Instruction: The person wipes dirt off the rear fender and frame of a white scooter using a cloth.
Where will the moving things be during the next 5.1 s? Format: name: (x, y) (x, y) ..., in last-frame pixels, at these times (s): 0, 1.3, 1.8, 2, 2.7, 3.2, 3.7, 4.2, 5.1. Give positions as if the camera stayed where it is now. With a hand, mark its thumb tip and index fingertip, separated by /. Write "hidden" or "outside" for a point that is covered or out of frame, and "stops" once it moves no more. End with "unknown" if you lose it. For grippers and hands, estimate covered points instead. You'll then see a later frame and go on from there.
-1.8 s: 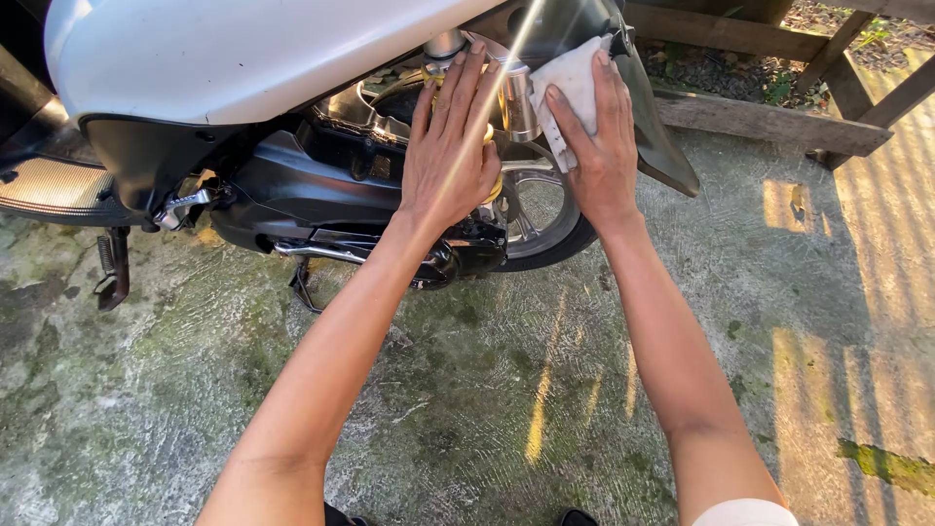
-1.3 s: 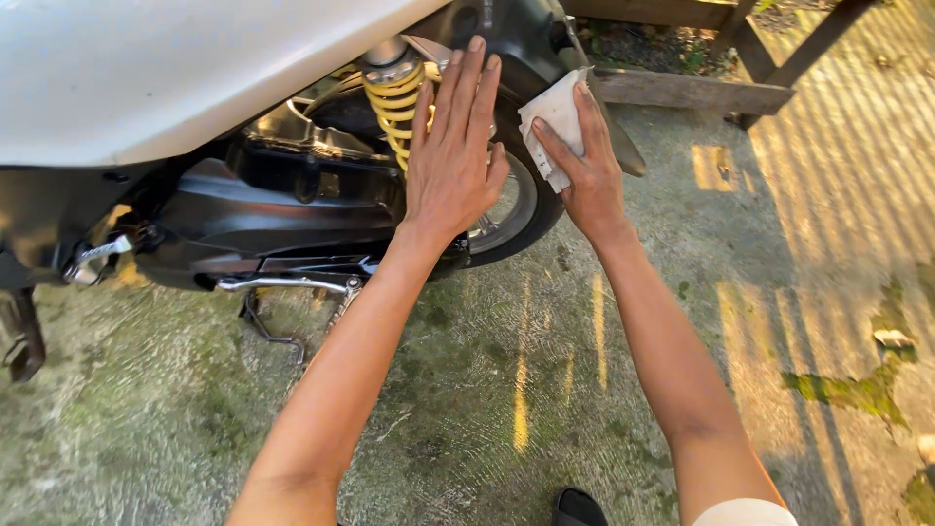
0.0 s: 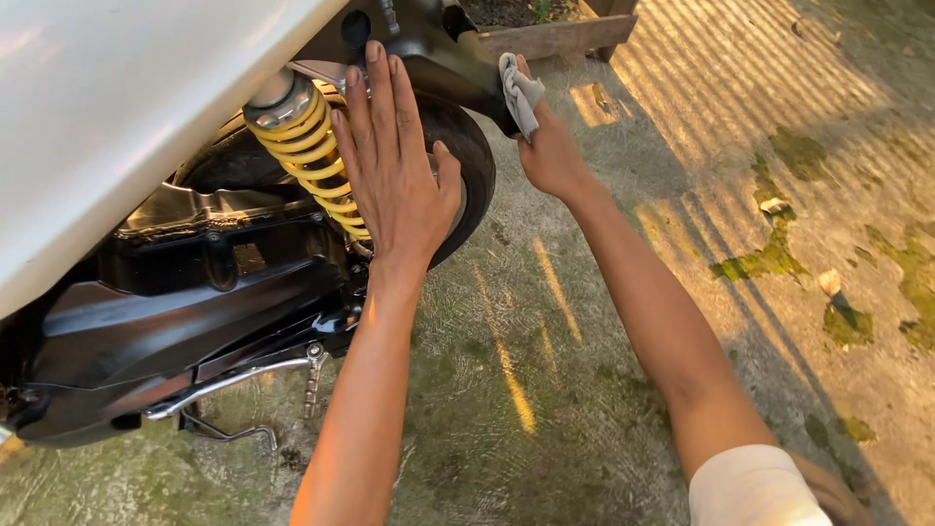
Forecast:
light gray cleaning cloth: (520, 95) (528, 36) (507, 33) (522, 25) (488, 50) (487, 72) (502, 63) (531, 34) (549, 20)
left hand: (434, 141)/(398, 66) (456, 91)/(411, 16) (485, 50)/outside (482, 56)/outside (483, 70)/(455, 13) (467, 89)/(459, 47) (483, 82)/(470, 37) (530, 50)/outside (554, 9)/outside
right hand: (525, 137)/(513, 67) (537, 44)/(521, 12) (506, 89)/(488, 8) (519, 84)/outside (492, 110)/(467, 39) (472, 120)/(464, 41) (488, 118)/(481, 37) (538, 114)/(517, 18) (558, 90)/outside

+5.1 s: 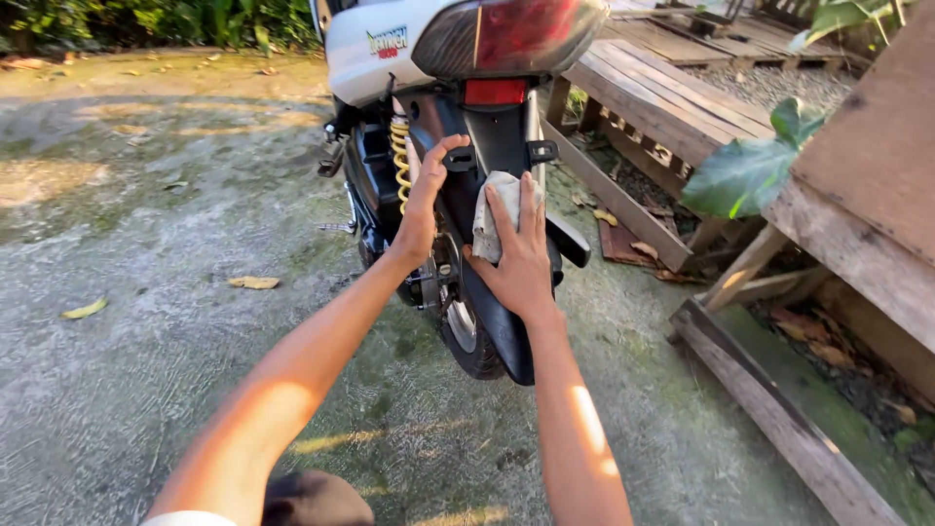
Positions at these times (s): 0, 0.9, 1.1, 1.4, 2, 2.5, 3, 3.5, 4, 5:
light gray cleaning cloth: (498, 209) (491, 228) (485, 224) (476, 234) (483, 240) (490, 241) (506, 245) (519, 234) (508, 243) (511, 255)
left hand: (441, 166)/(460, 133) (450, 180)/(442, 145) (445, 190)/(441, 151) (442, 208)/(435, 162) (452, 215)/(434, 158) (441, 212)/(430, 159) (462, 209)/(425, 173) (488, 223)/(445, 188) (477, 252)/(456, 203) (474, 284)/(467, 242)
right hand: (463, 245)/(487, 185) (450, 262)/(482, 205) (446, 257)/(479, 207) (447, 259)/(476, 212) (442, 287)/(480, 221) (454, 286)/(483, 222) (463, 297)/(491, 231) (481, 284)/(518, 219) (484, 295)/(495, 228) (490, 295)/(499, 238)

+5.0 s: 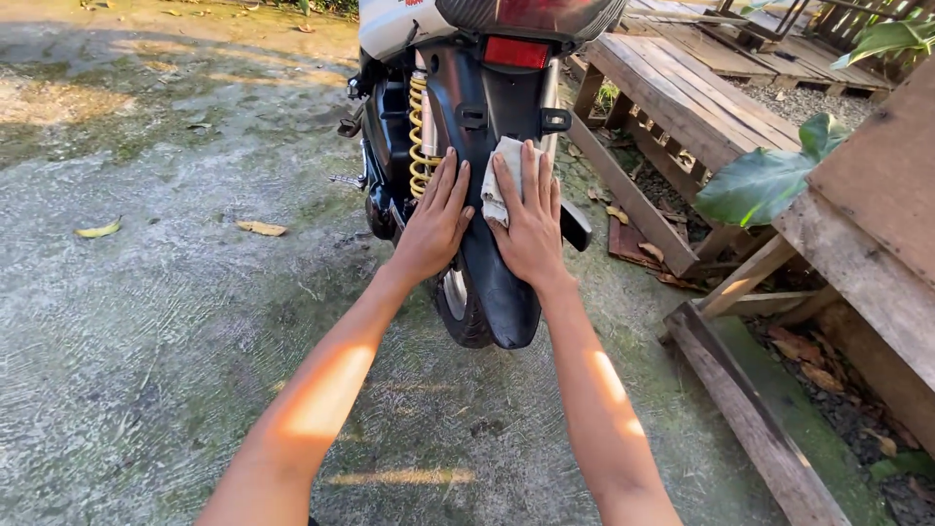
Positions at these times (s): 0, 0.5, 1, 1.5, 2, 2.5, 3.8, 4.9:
light gray cleaning cloth: (505, 175) (506, 193) (506, 228) (506, 249) (612, 161) (549, 183) (541, 256) (520, 181)
left hand: (471, 204)/(469, 161) (470, 200)/(470, 157) (468, 202)/(469, 158) (479, 204)/(470, 155) (492, 212)/(479, 160) (494, 213)/(481, 161) (492, 212)/(480, 161) (486, 208)/(478, 159)
right hand: (483, 212)/(497, 156) (479, 231)/(492, 177) (487, 267)/(485, 217) (510, 289)/(486, 242) (603, 159)/(621, 145) (528, 195)/(547, 152) (531, 287)/(529, 240) (494, 212)/(502, 166)

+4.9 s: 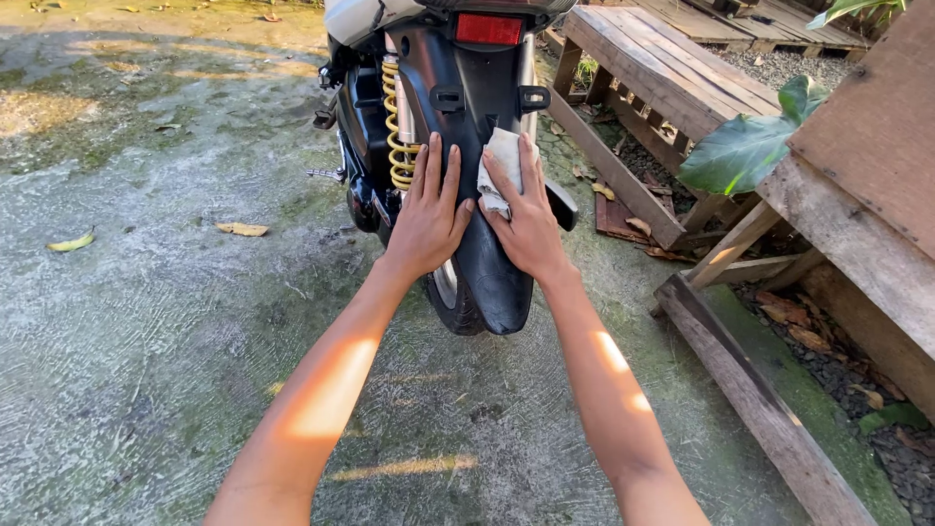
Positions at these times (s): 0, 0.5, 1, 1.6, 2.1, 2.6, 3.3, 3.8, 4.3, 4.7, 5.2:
light gray cleaning cloth: (503, 167) (504, 200) (503, 250) (508, 301) (525, 201) (480, 172) (479, 237) (495, 286) (524, 258) (511, 159) (508, 185)
left hand: (469, 197)/(459, 147) (466, 196)/(463, 149) (463, 196)/(460, 148) (462, 195)/(460, 146) (449, 176)/(458, 138) (444, 171)/(450, 131) (452, 182)/(456, 140) (456, 184)/(458, 142) (467, 190)/(459, 144) stops
right hand: (477, 200)/(483, 152) (479, 236)/(481, 193) (483, 287)/(477, 247) (513, 334)/(489, 313) (513, 232)/(505, 196) (461, 215)/(449, 171) (469, 282)/(454, 250) (498, 323)/(477, 303) (523, 284)/(514, 271) (490, 180)/(492, 146) (487, 212)/(483, 175)

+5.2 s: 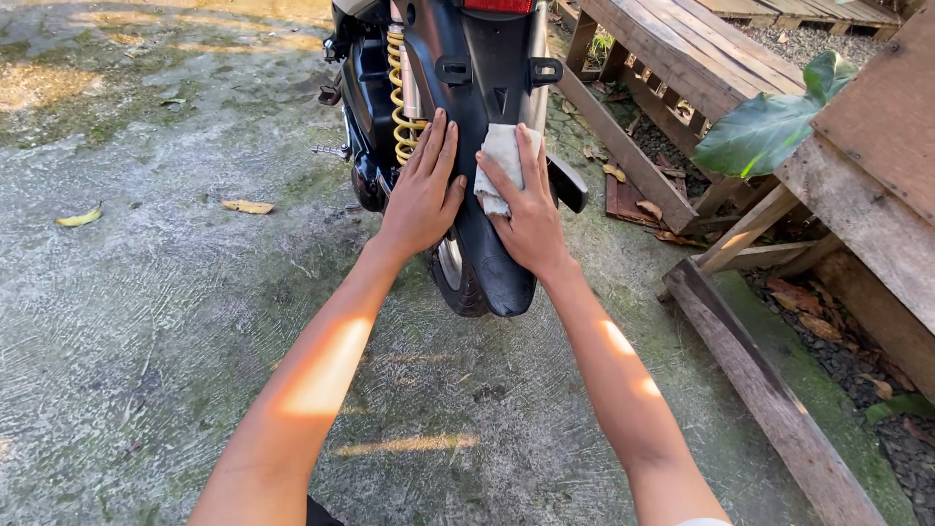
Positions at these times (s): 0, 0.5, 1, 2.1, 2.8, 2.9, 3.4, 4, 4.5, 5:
light gray cleaning cloth: (503, 164) (503, 201) (504, 239) (599, 69) (566, 33) (569, 31) (551, 37) (543, 32) stops
left hand: (462, 173)/(459, 123) (461, 172)/(456, 121) (460, 172)/(455, 118) (494, 79)/(479, 24) (495, 75)/(481, 22) (498, 76)/(483, 25) (495, 69)/(479, 14) (489, 71)/(478, 24) (483, 65)/(471, 18) (482, 62)/(471, 14)
right hand: (481, 191)/(476, 153) (483, 230)/(475, 193) (488, 266)/(475, 232) (599, 69)/(599, 62) (543, 23)/(539, 37) (547, 30)/(542, 31) (541, 48)/(537, 45) (528, 62)/(551, 11) (528, 67)/(533, 20) (545, 50)/(526, 21)

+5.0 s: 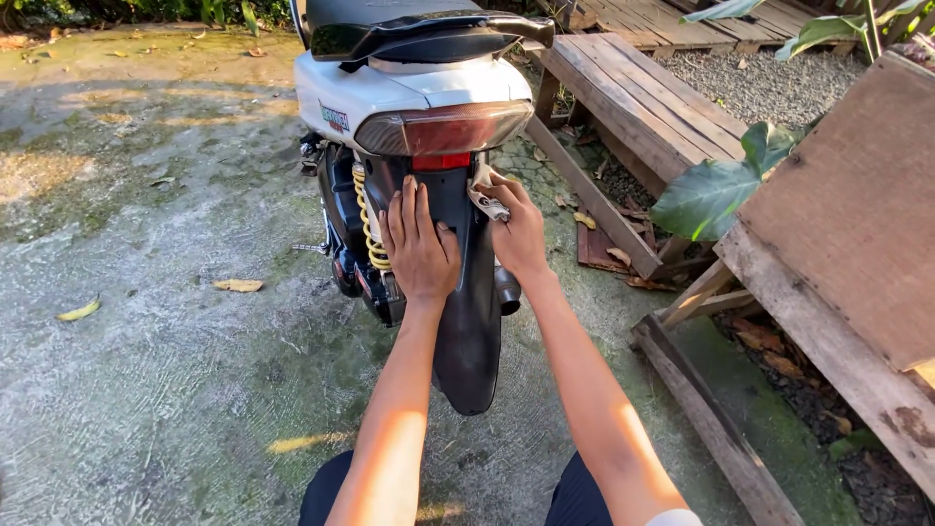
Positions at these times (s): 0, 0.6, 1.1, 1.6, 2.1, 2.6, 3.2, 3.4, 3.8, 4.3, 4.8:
light gray cleaning cloth: (488, 191) (499, 199) (527, 164) (508, 167) (512, 202) (509, 238) (505, 261) (528, 240) (492, 173) (477, 185) (469, 211)
right hand: (495, 210)/(475, 188) (507, 216)/(488, 199) (522, 171)/(520, 167) (498, 187)/(485, 189) (499, 219)/(491, 218) (490, 253)/(513, 217) (494, 279)/(489, 257) (521, 250)/(528, 240) (471, 184)/(498, 149) (463, 218)/(465, 170) (470, 253)/(444, 215)

